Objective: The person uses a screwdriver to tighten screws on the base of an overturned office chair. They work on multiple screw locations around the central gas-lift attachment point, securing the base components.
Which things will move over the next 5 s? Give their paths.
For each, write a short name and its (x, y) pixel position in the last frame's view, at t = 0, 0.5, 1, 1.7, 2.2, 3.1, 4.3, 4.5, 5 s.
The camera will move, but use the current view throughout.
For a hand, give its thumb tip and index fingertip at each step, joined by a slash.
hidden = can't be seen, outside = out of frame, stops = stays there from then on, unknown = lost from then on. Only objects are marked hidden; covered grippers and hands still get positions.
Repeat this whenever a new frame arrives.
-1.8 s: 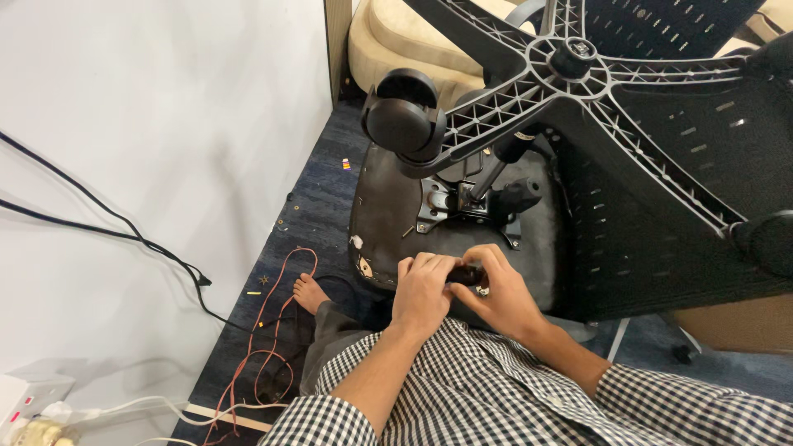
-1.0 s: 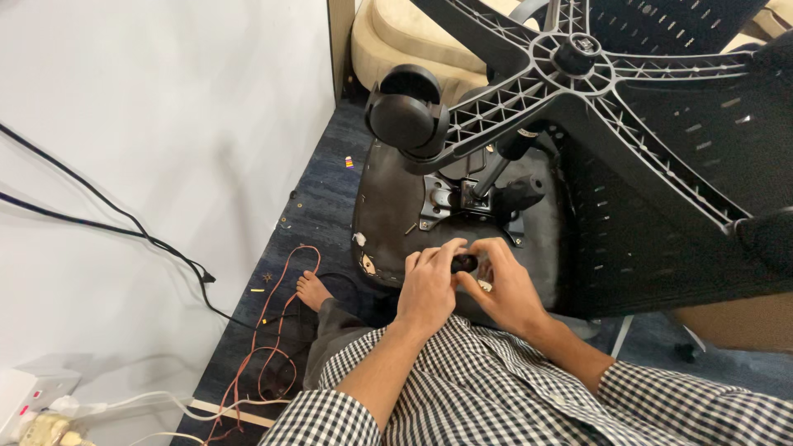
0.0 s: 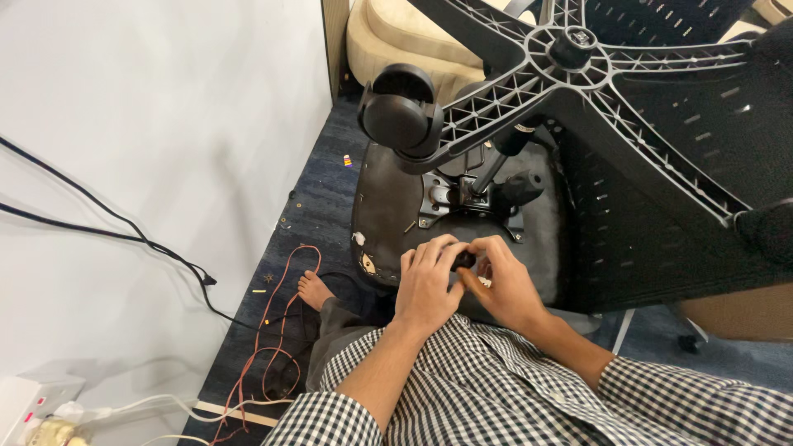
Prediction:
right hand: (461, 273)/(471, 249) (458, 283)/(467, 252) (462, 278)/(465, 251) (456, 281)/(465, 254) (458, 277)/(461, 252) (450, 273)/(453, 247) (449, 281)/(463, 257) (453, 277)/(457, 248) (450, 278)/(465, 253)

